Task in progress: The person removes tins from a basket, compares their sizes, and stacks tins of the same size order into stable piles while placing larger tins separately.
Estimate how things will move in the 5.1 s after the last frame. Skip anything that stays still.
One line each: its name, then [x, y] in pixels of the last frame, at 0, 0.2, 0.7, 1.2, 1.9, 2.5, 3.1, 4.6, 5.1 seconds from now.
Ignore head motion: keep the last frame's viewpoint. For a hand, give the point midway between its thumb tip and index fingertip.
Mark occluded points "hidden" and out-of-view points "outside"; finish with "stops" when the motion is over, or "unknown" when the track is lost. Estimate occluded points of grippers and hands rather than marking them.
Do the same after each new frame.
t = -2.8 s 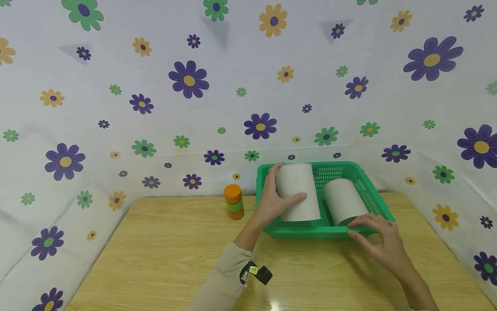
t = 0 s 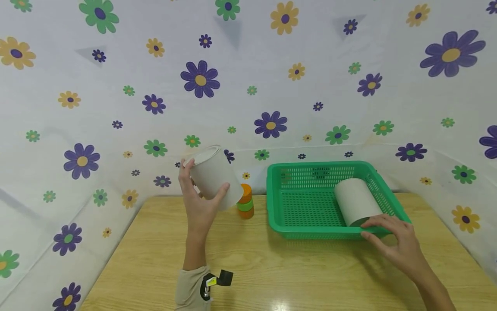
white cylindrical tin: [216, 178] [206, 179] [204, 186] [212, 196] stops
left hand: [213, 172] [205, 173] [203, 179] [211, 187] [214, 190] [214, 194] [214, 195] [241, 177] [270, 183]

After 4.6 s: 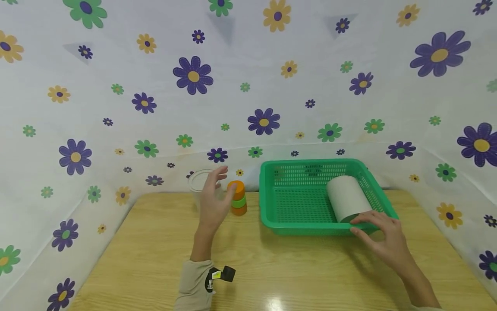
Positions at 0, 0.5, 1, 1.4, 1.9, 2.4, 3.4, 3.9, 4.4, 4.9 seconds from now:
white cylindrical tin: [349, 199] [349, 199] [349, 199] [349, 199] [349, 199] [349, 199] [352, 199] [347, 199] [344, 193] [337, 185]
left hand: [234, 175] [263, 180] [294, 181] [312, 175] [328, 176] [338, 178] [344, 184] [342, 186] [338, 178] [331, 170]

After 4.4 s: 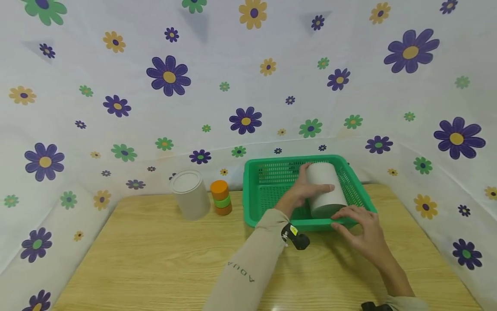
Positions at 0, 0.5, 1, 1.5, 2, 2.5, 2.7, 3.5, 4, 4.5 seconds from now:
white cylindrical tin: [325, 188] [318, 180] [309, 179] [298, 183] [271, 195] [244, 203] [238, 211] [204, 227] [189, 234] [183, 233]
left hand: [320, 174] [312, 167] [304, 165] [289, 169] [262, 183] [236, 195] [228, 201] [201, 221] [190, 227] [184, 229]

